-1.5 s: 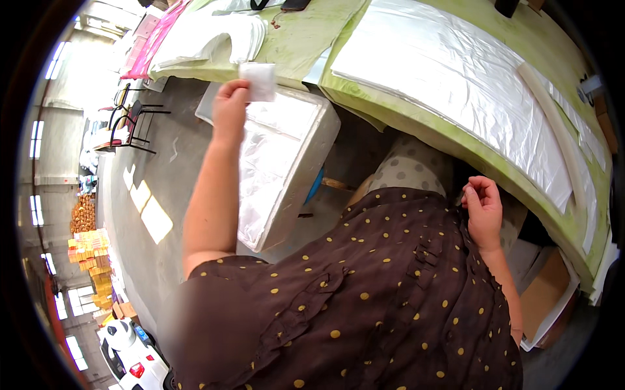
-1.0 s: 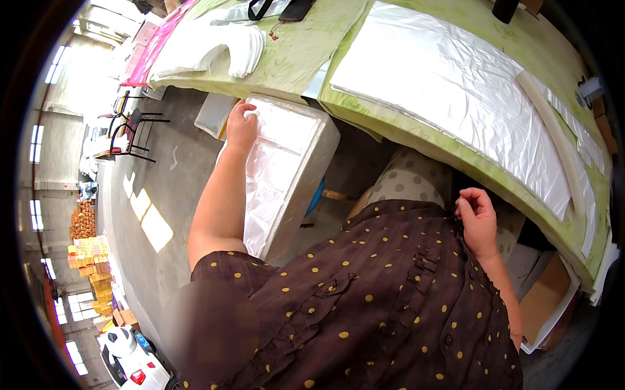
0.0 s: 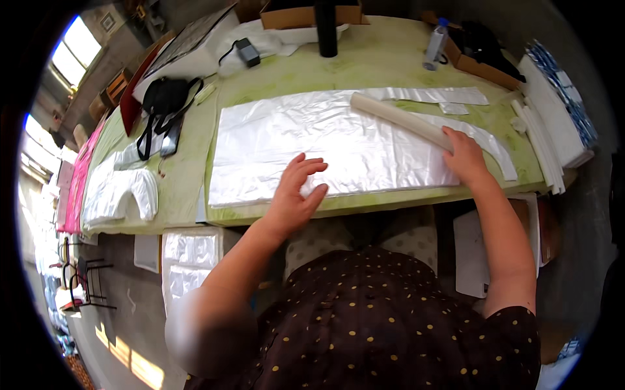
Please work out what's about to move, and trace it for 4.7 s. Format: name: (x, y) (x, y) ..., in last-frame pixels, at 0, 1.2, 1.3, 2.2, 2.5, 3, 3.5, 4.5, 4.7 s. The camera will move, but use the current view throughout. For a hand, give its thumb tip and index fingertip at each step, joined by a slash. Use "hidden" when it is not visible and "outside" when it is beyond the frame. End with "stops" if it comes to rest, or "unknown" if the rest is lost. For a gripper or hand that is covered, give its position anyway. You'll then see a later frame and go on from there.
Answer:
white foam tube: (405, 120) (372, 163) (372, 163) (372, 163) (372, 163) (372, 163) (367, 161) (326, 165) (326, 166)
thin white plastic apron: (337, 146) (354, 148) (354, 148) (384, 134) (344, 155) (339, 151) (347, 150) (344, 156) (341, 156)
left hand: (321, 188)/(324, 168) (426, 159)/(421, 157) (425, 157)/(420, 156) (371, 90)/(368, 89) (266, 135)/(256, 128) (354, 177)/(352, 155) (372, 156)/(376, 140) (337, 177)/(343, 161) (336, 177)/(342, 161)
right hand: (448, 154)/(446, 131) (443, 204)/(440, 195) (443, 203)/(442, 193) (469, 139)/(489, 126) (473, 138)/(481, 129) (433, 167)/(435, 153) (375, 206)/(371, 193) (499, 116)/(513, 112) (456, 129)/(464, 107)

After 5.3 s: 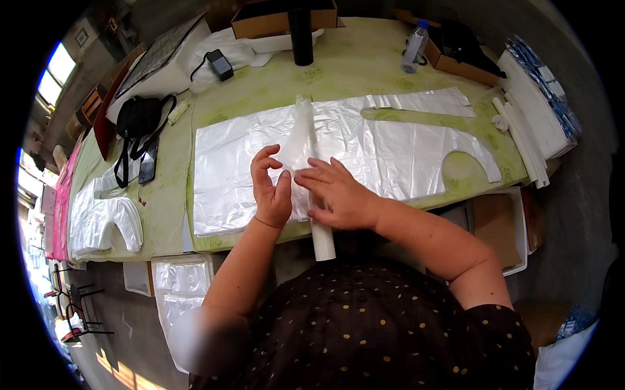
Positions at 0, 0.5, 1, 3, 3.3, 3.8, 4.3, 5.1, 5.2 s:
white foam tube: (313, 178) (298, 182) (254, 184) (361, 195) (368, 199) (370, 205) (413, 269) (381, 125) (382, 122)
thin white plastic apron: (301, 156) (286, 171) (252, 175) (354, 183) (360, 185) (352, 182) (337, 174) (346, 187) (346, 187)
left hand: (295, 176)/(291, 161) (302, 201)/(302, 185) (268, 212)/(268, 199) (337, 156)/(317, 127) (325, 134)/(318, 127) (313, 129)/(313, 132) (309, 122)/(298, 110) (338, 228)/(364, 210) (339, 226)/(364, 210)
right hand: (315, 209)/(302, 178) (327, 244)/(318, 240) (337, 257)/(329, 253) (382, 255)/(383, 215) (401, 272)/(399, 233) (403, 274)/(403, 228) (451, 310)/(446, 290) (420, 153)/(421, 134) (414, 152)/(415, 131)

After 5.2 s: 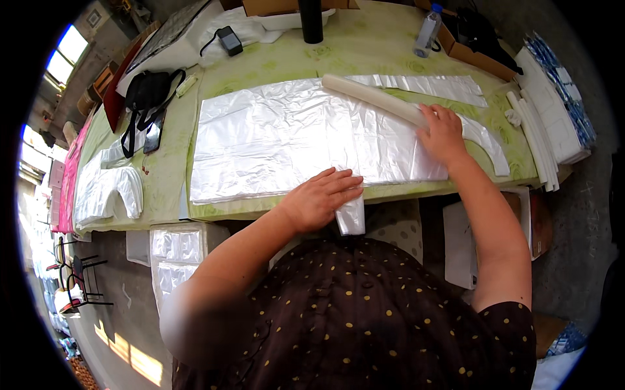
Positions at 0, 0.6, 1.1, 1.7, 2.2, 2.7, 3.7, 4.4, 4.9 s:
thin white plastic apron: (343, 164) (341, 142) (342, 153) (336, 179) (333, 162) (336, 165) (338, 229) (183, 277) (196, 277)
left hand: (333, 204)/(360, 188) (334, 170)/(314, 130) (356, 176)/(346, 135) (324, 190)/(334, 165) (321, 175)/(310, 141) (338, 187)/(336, 159) (327, 232)/(322, 226) (176, 275)/(177, 270) (197, 274)/(195, 271)
right hand: (417, 134)/(419, 113) (351, 156)/(356, 154) (355, 161)/(359, 150) (363, 193)/(354, 178) (350, 164)/(355, 167) (349, 163)/(344, 144) (347, 216)/(347, 207) (330, 228)/(327, 223) (333, 229)/(330, 224)

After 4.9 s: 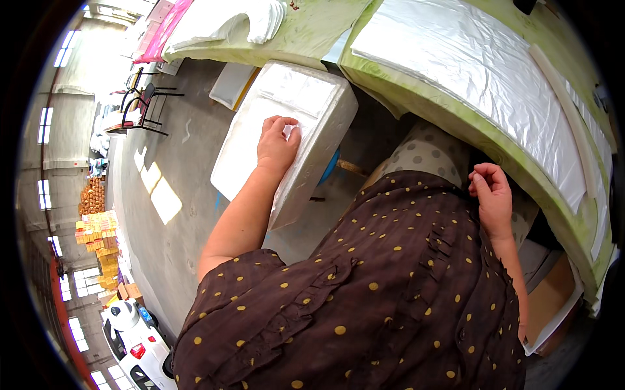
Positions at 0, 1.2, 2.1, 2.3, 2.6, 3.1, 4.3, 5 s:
white foam tube: (571, 113) (571, 113) (571, 113) (571, 113) (571, 113) (570, 116) (555, 131) (555, 131)
thin white plastic apron: (491, 68) (491, 68) (491, 68) (491, 68) (491, 68) (491, 68) (491, 68) (509, 104)
left hand: (296, 130)/(295, 125) (268, 120)/(271, 111) (279, 103)/(277, 93) (378, 140)/(382, 131) (422, 178)/(427, 168) (446, 76)/(439, 45) (565, 181)/(574, 169) (568, 165)/(562, 159)
right hand: (474, 175)/(474, 169) (476, 176)/(476, 169) (494, 182)/(495, 175) (489, 183)/(490, 176) (555, 183)/(564, 174) (583, 190)/(590, 164) (549, 199)/(555, 186) (579, 187)/(582, 181)

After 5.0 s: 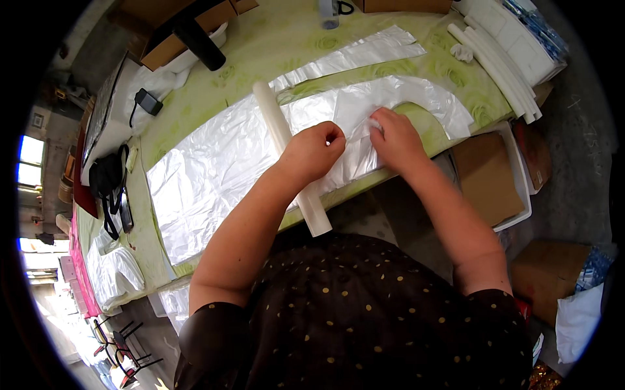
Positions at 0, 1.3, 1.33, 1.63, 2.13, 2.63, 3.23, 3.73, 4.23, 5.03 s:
white foam tube: (291, 158) (291, 158) (291, 158) (291, 158) (291, 158) (291, 158) (280, 162) (273, 165) (254, 174) (251, 177)
thin white plastic apron: (278, 151) (274, 155) (274, 155) (278, 143) (300, 136) (283, 150) (272, 152) (269, 151) (264, 155) (266, 159)
left hand: (341, 141)/(336, 141) (335, 135)/(332, 137) (334, 135)/(330, 137) (345, 138)/(337, 131) (342, 74)/(341, 74) (200, 170)/(192, 163) (289, 191)/(283, 175) (284, 166)/(282, 152) (278, 187)/(270, 155) (274, 190)/(268, 160)
right hand: (377, 127)/(376, 116) (367, 175)/(362, 164) (363, 172)/(358, 161) (384, 103)/(389, 71) (369, 110)/(358, 84) (424, 90)/(440, 76) (319, 195)/(307, 180) (308, 201)/(297, 188) (260, 135)/(256, 115) (346, 116)/(344, 85)

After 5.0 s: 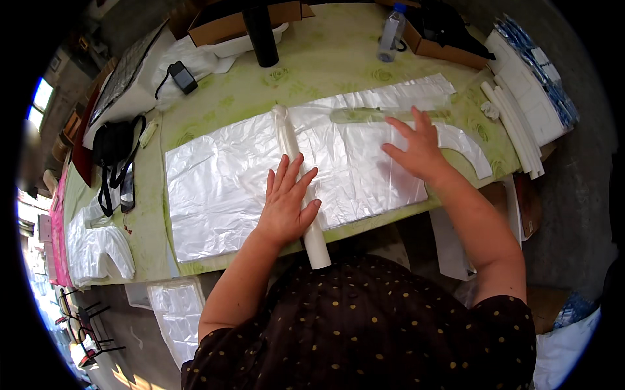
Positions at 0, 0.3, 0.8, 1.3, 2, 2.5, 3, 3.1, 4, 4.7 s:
white foam tube: (299, 185) (300, 185) (290, 190) (261, 195) (201, 207) (178, 205) (230, 195) (252, 196) (332, 204) (418, 265)
thin white plastic apron: (298, 171) (277, 169) (269, 177) (250, 184) (199, 196) (176, 195) (220, 176) (242, 174) (326, 191) (323, 185)
left hand: (315, 203)/(314, 173) (309, 195)/(303, 170) (299, 210)/(305, 197) (262, 233)/(264, 222) (212, 233)/(211, 212) (199, 212)/(166, 198) (220, 190)/(228, 176) (245, 185)/(243, 165) (279, 136)/(280, 139) (283, 127)/(276, 112)
right hand: (390, 148)/(393, 119) (332, 166)/(327, 130) (310, 239)/(300, 234) (312, 277)/(301, 276) (322, 268)/(315, 267) (326, 264)/(319, 262) (288, 277)/(268, 229) (289, 278)/(270, 225) (374, 275)/(367, 223) (454, 306)/(447, 287)

